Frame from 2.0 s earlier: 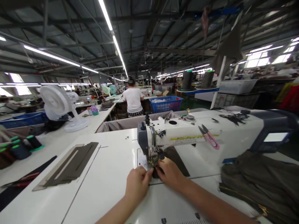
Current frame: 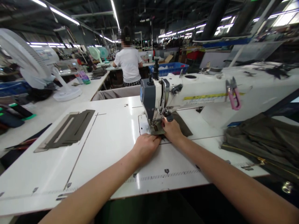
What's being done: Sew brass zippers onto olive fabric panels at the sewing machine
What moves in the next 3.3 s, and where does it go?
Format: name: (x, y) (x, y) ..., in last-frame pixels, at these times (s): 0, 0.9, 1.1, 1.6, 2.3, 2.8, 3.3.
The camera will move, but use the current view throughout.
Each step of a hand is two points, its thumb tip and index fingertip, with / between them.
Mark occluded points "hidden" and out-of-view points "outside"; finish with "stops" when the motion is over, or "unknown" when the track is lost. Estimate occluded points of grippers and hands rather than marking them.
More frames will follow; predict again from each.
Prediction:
olive fabric panel with brass zipper: (172, 124) (172, 124) (171, 123) (169, 121) (168, 121) (165, 120) (176, 139)
left hand: (158, 142)/(158, 143) (156, 139)/(157, 138) (156, 136)/(156, 136) (153, 131)/(155, 131) (152, 131)/(154, 131) (152, 132)/(153, 131) (161, 141)/(163, 141)

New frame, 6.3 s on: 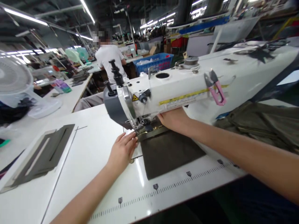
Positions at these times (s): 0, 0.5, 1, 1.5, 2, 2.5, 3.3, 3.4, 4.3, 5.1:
olive fabric panel with brass zipper: (167, 144) (164, 137) (163, 137) (164, 138) (165, 142) (165, 141) (165, 137) (164, 137) (158, 140) (145, 173)
left hand: (137, 144)/(138, 141) (131, 140)/(136, 137) (132, 139)/(136, 137) (135, 144)/(139, 139) (138, 143)/(139, 141) (137, 141)/(139, 141) (135, 140)/(138, 139) (135, 140)/(138, 139) (132, 145)/(137, 141) (144, 157)/(149, 156)
right hand: (155, 115)/(156, 112) (149, 142)/(147, 135) (143, 145)/(143, 137) (143, 149)/(144, 147) (145, 145)/(141, 136) (145, 143)/(141, 137) (144, 141)/(139, 136) (144, 141)/(139, 136) (157, 134)/(155, 127) (158, 166)/(158, 169)

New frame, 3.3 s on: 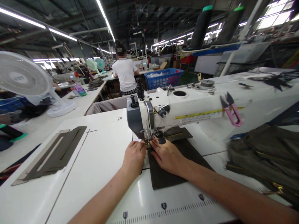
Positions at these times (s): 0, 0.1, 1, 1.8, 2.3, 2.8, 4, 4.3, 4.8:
olive fabric panel with brass zipper: (175, 149) (174, 149) (168, 152) (156, 184) (175, 164) (171, 159) (173, 169) (170, 172) (170, 169)
left hand: (144, 148)/(147, 148) (144, 148)/(147, 148) (141, 153)/(146, 150) (155, 167)/(160, 167) (145, 146)/(148, 146) (143, 169)/(148, 171) (148, 167)/(151, 158) (144, 162)/(149, 152) (147, 161)/(153, 156)
right hand: (153, 151)/(149, 145) (153, 151)/(149, 145) (167, 146)/(165, 138) (172, 179)/(171, 183) (138, 186)/(145, 174) (168, 142)/(163, 135) (176, 132)/(176, 134) (155, 157)/(151, 149) (155, 157)/(151, 146)

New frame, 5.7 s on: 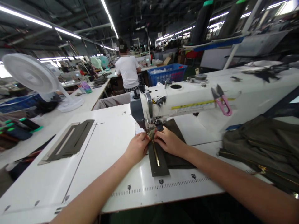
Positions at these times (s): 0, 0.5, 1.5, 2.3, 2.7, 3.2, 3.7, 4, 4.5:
olive fabric panel with brass zipper: (168, 148) (168, 147) (165, 139) (164, 140) (166, 139) (164, 133) (163, 128) (162, 135) (163, 131)
left hand: (147, 145)/(152, 142) (150, 159)/(155, 156) (149, 145)/(153, 144) (146, 146)/(152, 144) (147, 151)/(154, 146) (145, 145)/(153, 141) (147, 143)/(148, 140) (147, 146)/(150, 146) (148, 140)/(150, 140)
right hand: (156, 138)/(154, 139) (163, 172)/(153, 158) (158, 154)/(150, 150) unknown

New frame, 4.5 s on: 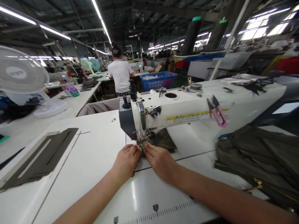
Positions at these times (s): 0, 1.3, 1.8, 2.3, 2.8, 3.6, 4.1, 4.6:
olive fabric panel with brass zipper: (158, 142) (157, 140) (158, 140) (163, 144) (170, 160) (151, 154) (167, 161) (167, 160)
left hand: (141, 153)/(143, 153) (138, 149)/(141, 152) (139, 149)/(141, 150) (146, 166)/(147, 155) (154, 176)/(156, 173) (129, 175)/(130, 183) (181, 197)/(180, 168) (137, 157)/(138, 149)
right hand: (148, 155)/(143, 151) (147, 148)/(144, 151) (146, 148)/(143, 150) (159, 159)/(155, 161) (169, 193)/(166, 196) unknown

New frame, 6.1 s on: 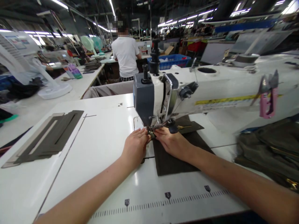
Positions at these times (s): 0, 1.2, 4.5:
olive fabric panel with brass zipper: (178, 143) (177, 140) outside
right hand: (157, 137)/(152, 137) (156, 135)/(153, 137) outside

